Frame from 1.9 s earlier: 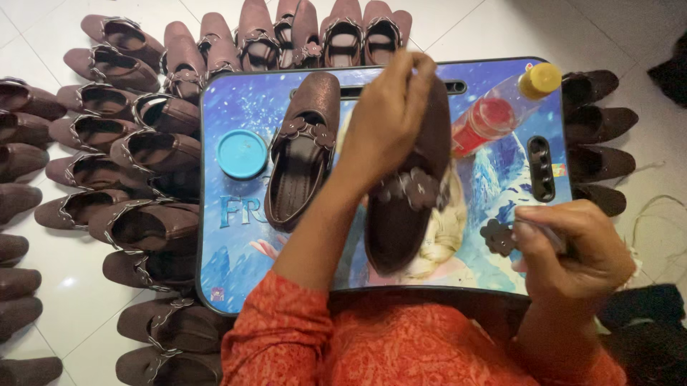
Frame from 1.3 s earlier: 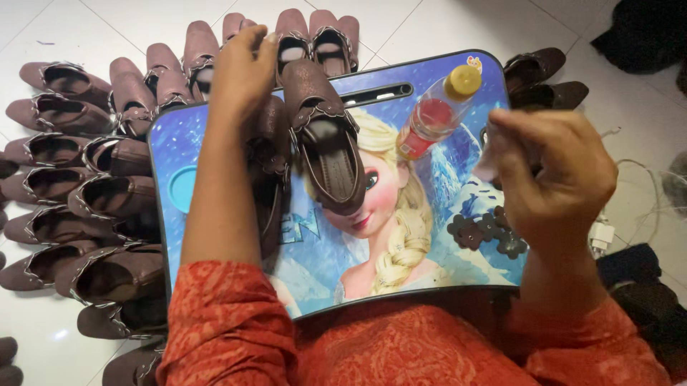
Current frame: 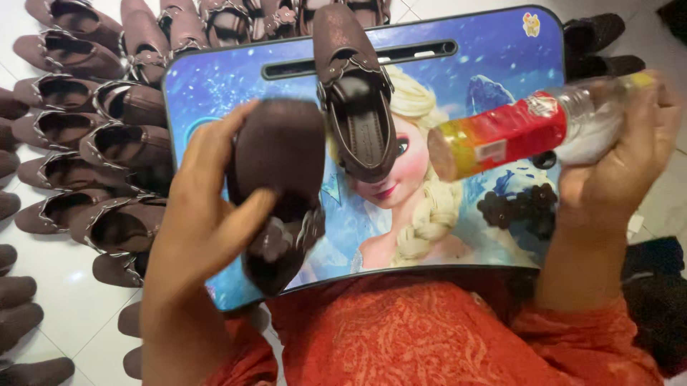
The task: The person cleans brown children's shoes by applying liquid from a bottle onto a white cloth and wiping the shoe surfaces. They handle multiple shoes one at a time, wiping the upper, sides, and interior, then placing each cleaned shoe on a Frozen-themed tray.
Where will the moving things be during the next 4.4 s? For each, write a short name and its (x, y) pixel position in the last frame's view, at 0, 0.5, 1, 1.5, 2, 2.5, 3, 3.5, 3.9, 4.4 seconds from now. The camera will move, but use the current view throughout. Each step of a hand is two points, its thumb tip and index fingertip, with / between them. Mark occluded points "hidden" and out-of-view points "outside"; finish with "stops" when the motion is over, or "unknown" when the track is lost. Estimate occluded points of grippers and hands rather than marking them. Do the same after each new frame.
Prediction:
brown child's shoe with flower strap: (279, 195) (357, 275) (337, 254) (327, 261) (331, 258) (329, 253) (332, 258) (334, 258) (335, 264) (326, 240)
plastic bottle with red label and yellow cap: (537, 124) (509, 176) (532, 145) (512, 123) stops
small white cloth: (590, 142) (531, 205) (592, 184) (540, 150) (476, 200) (320, 257) (347, 246) (346, 253) (334, 212) (365, 236)
left hand: (262, 196)/(253, 118) (328, 286)/(367, 213) (338, 290)/(323, 249) (339, 309)/(319, 281) (309, 254)/(335, 238) (303, 262)/(334, 257) (307, 256)/(345, 244) (310, 257)/(347, 246) (307, 268)/(347, 258) (339, 259)/(337, 231)
right hand: (622, 97)/(603, 97) (562, 154)/(538, 148) (601, 144)/(581, 140) (530, 136)/(533, 122) (457, 224)/(468, 206) (332, 278)/(319, 254) (351, 254)/(345, 242) (355, 265)/(346, 253) (334, 220)/(329, 211) (373, 234)/(367, 218)

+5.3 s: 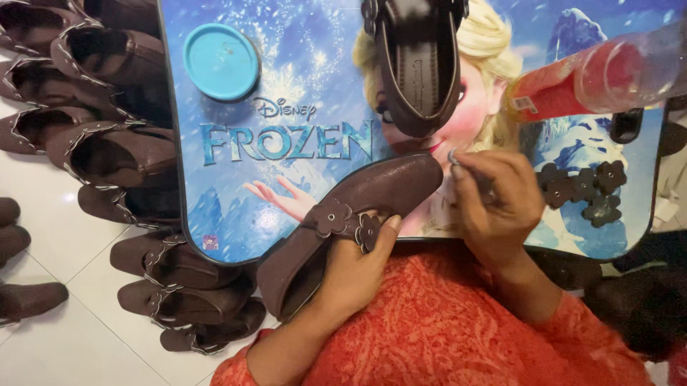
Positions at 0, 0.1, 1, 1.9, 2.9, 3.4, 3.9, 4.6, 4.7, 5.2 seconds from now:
brown child's shoe with flower strap: (343, 223) (345, 224) (338, 223) (340, 215) (339, 216) (345, 236) (344, 232) (343, 210) stops
plastic bottle with red label and yellow cap: (606, 77) (606, 77) (606, 77) (606, 77) (606, 77) (606, 77) (606, 77) (550, 111) (549, 110) (530, 111)
small white cloth: (454, 163) (424, 176) (428, 163) (431, 166) (432, 177) (404, 198) (603, 206) hidden hidden hidden
left hand: (396, 222)/(396, 224) (394, 223)/(396, 220) (389, 220)/(392, 214) (323, 208)/(366, 204) (331, 213)/(363, 204) (384, 260)/(377, 271) (371, 253)/(384, 219) (330, 175)/(366, 186) (331, 178)/(366, 182) (335, 178)/(363, 188)
right hand: (454, 170)/(459, 163) (426, 184)/(430, 175) (430, 174)/(432, 166) (428, 169)/(433, 159) (421, 170)/(428, 167) (406, 199)/(413, 195) (650, 146)/(665, 137) (537, 118)/(547, 91) (531, 123)/(527, 98) (511, 132)/(477, 115)

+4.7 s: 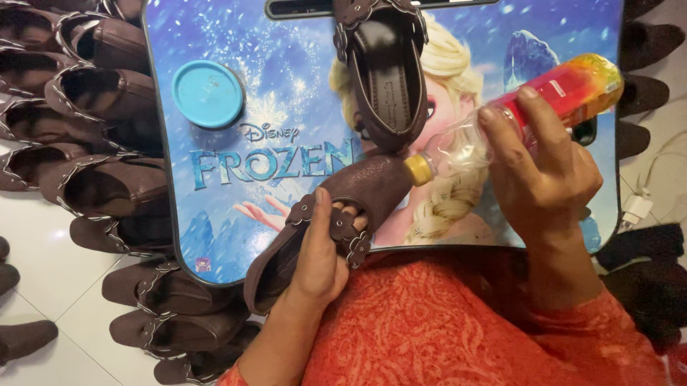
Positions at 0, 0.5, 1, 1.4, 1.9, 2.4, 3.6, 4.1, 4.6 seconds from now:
brown child's shoe with flower strap: (330, 223) (326, 225) (326, 227) (334, 237) (334, 246) (333, 247) (330, 225) stops
plastic bottle with red label and yellow cap: (517, 120) (494, 123) (498, 123) (525, 132) (537, 137) (535, 134) (505, 152) (492, 148) (489, 143)
left hand: (316, 194)/(351, 197) (321, 194)/(349, 202) (325, 195)/(351, 203) (348, 225)/(377, 219) (360, 240)/(382, 245) (364, 241)/(386, 230) (323, 196)/(356, 202) (319, 190)/(348, 200) (330, 197)/(371, 200)
right hand: (494, 132)/(485, 110) (477, 141)/(444, 128) (481, 135)/(454, 123) (499, 136)/(505, 115) (514, 144)/(491, 132) (510, 143)/(491, 131) (496, 162)/(520, 127) (484, 158)/(450, 147) (477, 151)/(495, 119)

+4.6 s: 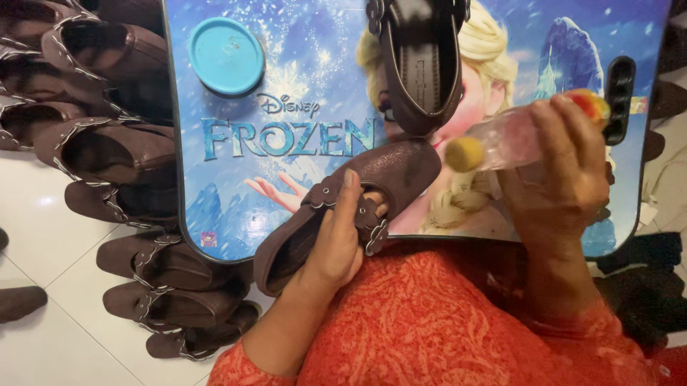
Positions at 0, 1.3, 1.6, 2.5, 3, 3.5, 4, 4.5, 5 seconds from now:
plastic bottle with red label and yellow cap: (524, 133) (609, 89) stops
small white cloth: hidden (547, 198) (428, 187) (432, 182) (422, 176) (414, 175) (417, 167) (432, 160) (400, 173)
left hand: (346, 179)/(387, 186) (339, 166)/(361, 185) (346, 169)/(383, 184) (347, 182)/(382, 193) (348, 183)/(382, 193) (353, 190)/(389, 197) (351, 190)/(383, 189) (348, 188)/(383, 195) (347, 188)/(380, 196)
right hand: (506, 142)/(535, 108) (528, 190)/(565, 157) (436, 184)/(434, 148) (439, 166)/(445, 159) (412, 195)/(428, 161) (414, 184)/(413, 171) (420, 179)/(419, 167) (428, 166)/(432, 157) (401, 180)/(404, 167)

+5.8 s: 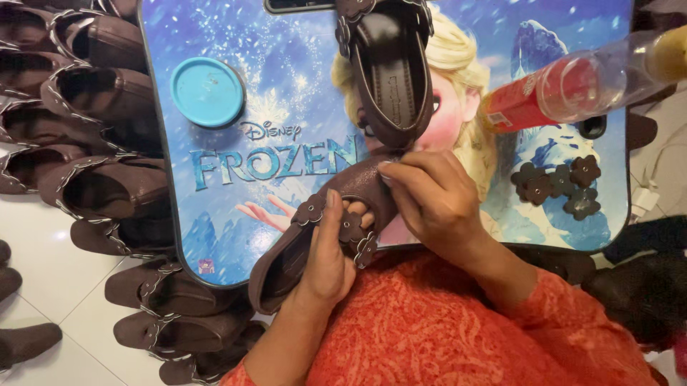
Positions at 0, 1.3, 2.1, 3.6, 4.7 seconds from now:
brown child's shoe with flower strap: (331, 225) (336, 229) (338, 253) (340, 246) (340, 252)
small white cloth: (384, 166) (387, 191) (412, 179) (438, 166) (418, 201)
left hand: (327, 194)/(351, 206) (332, 208)/(367, 203) (379, 258)/(388, 248) (382, 250)/(386, 258) (391, 262)/(392, 261)
right hand: (393, 179)/(390, 167) (398, 213)/(390, 196) (415, 182)/(412, 172) (441, 169)/(441, 155) (417, 193)/(420, 182)

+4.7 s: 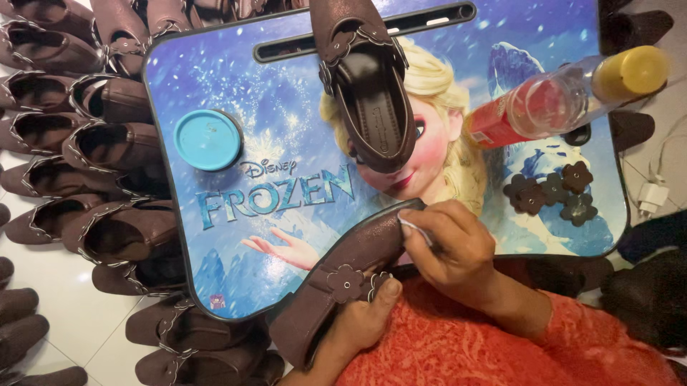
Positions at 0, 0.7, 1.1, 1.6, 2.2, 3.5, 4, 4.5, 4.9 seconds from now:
brown child's shoe with flower strap: (345, 277) (345, 276) (342, 277) (343, 272) (341, 274) (343, 272) (342, 278) (338, 269) (332, 245)
small white cloth: (411, 223) (435, 211) (404, 203) (431, 242) (421, 227) (435, 181) (413, 214) (415, 205) (417, 185)
left hand: (395, 282)/(397, 281) (392, 285)/(394, 284) (390, 283)/(392, 282) (382, 273)/(389, 284) (380, 277)/(387, 288) (373, 277)/(385, 292) (388, 287)/(392, 301) (359, 272)/(380, 257) (315, 210)/(343, 229)
right hand: (410, 215)/(411, 205) (436, 209)/(435, 198) (412, 205)/(410, 193) (445, 246)/(437, 240) (408, 250)/(427, 205) (438, 188)/(442, 176) (418, 215)/(418, 204) (420, 217)/(418, 204) (426, 194)/(426, 180)

